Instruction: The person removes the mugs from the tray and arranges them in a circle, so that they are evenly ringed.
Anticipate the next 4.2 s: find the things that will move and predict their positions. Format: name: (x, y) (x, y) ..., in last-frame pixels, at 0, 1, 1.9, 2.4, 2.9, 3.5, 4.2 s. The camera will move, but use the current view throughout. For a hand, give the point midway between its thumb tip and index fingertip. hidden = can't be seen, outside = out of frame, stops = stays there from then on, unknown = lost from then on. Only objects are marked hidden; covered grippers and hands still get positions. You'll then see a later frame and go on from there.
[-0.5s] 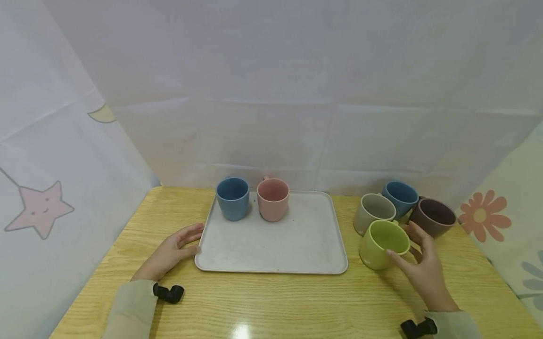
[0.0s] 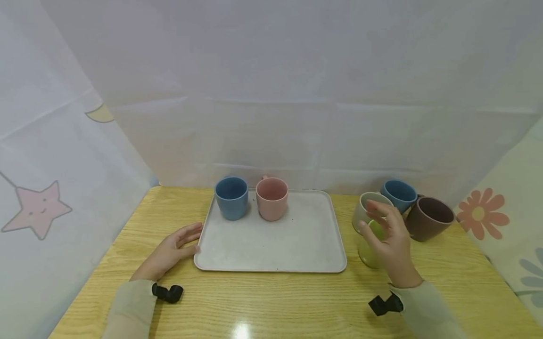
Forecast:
pink mug: (271, 198) (271, 198) (272, 200) (276, 204) (294, 206) (352, 193) (430, 207)
right hand: (358, 214) (274, 193) (268, 192) (271, 197) (290, 197) (352, 186) (434, 200)

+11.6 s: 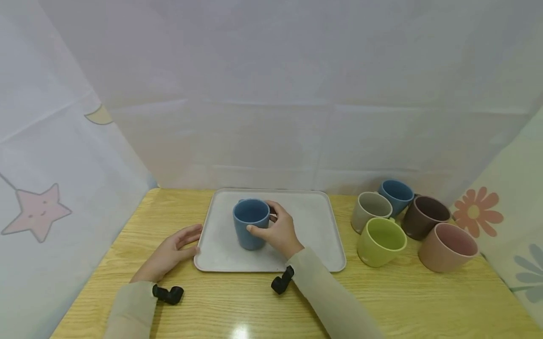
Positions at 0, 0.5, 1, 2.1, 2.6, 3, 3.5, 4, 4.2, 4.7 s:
blue mug: (251, 224) (276, 230) (314, 237) (433, 255) (446, 264) (434, 267) (427, 266) stops
right hand: (247, 214) (272, 221) (313, 230) (442, 248) (453, 255) (438, 259) (430, 260) stops

